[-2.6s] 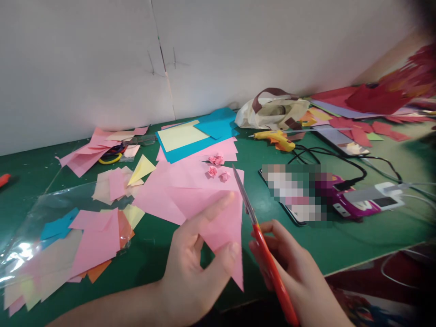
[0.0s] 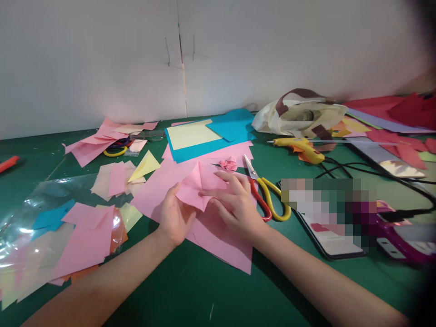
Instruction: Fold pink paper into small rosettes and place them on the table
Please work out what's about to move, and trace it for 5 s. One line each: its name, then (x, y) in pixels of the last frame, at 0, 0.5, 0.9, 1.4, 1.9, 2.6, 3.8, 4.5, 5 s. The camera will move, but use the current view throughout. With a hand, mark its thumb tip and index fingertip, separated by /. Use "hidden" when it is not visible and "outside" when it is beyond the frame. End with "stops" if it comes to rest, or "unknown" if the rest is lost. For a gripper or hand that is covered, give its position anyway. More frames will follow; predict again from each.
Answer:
folded pink paper square: (199, 187) (202, 191) (203, 191) (204, 195) (205, 196) (207, 196) (211, 191) (203, 184) (206, 184)
right hand: (213, 198)/(201, 197) (215, 192)/(236, 210) (215, 193)/(222, 203) (218, 188)/(219, 197) (220, 187)/(220, 197) (224, 185)/(220, 191) (234, 180)/(229, 183) (217, 194)/(226, 166) (208, 197)/(207, 196)

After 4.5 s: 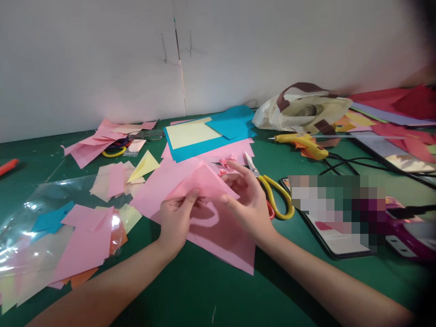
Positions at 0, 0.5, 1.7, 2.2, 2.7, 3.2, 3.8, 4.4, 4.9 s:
folded pink paper square: (202, 183) (205, 183) (182, 178) (202, 176) (208, 190) (208, 187) (207, 194) stops
left hand: (199, 189)/(203, 201) (203, 191)/(204, 193) (192, 181)/(195, 195) (198, 185)/(197, 188) (198, 193)/(202, 191) (203, 196)/(205, 193) (200, 198)/(203, 195) (200, 200)/(204, 201) (200, 201)/(203, 204)
right hand: (217, 193)/(226, 164) (207, 196)/(206, 196) (239, 170)/(237, 179) (217, 187)/(218, 192) (221, 191)/(215, 192) (220, 193)/(211, 195) (221, 193)/(210, 194) (218, 195)/(209, 198) (220, 197)/(209, 197)

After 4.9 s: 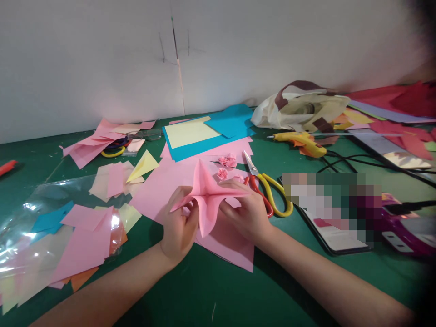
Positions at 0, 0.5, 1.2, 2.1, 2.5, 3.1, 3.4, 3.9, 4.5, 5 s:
folded pink paper square: (206, 195) (206, 191) (206, 190) (204, 188) (209, 179) (203, 187) (204, 189) (205, 189) stops
left hand: (198, 199)/(202, 203) (202, 200)/(207, 206) (207, 197)/(207, 195) (214, 201)/(207, 179) (198, 186)/(195, 181) (210, 195)/(199, 183) (203, 193)/(198, 187) (204, 192)/(203, 188) (209, 194)/(210, 189) (214, 202)/(213, 186)
right hand: (218, 195)/(208, 196) (213, 197)/(205, 196) (214, 196)/(209, 198) (214, 192)/(209, 192) (219, 184)/(218, 178) (216, 190)/(213, 194) (212, 193)/(210, 198) (213, 195)/(207, 194) (214, 199)/(208, 190) (218, 190)/(211, 190)

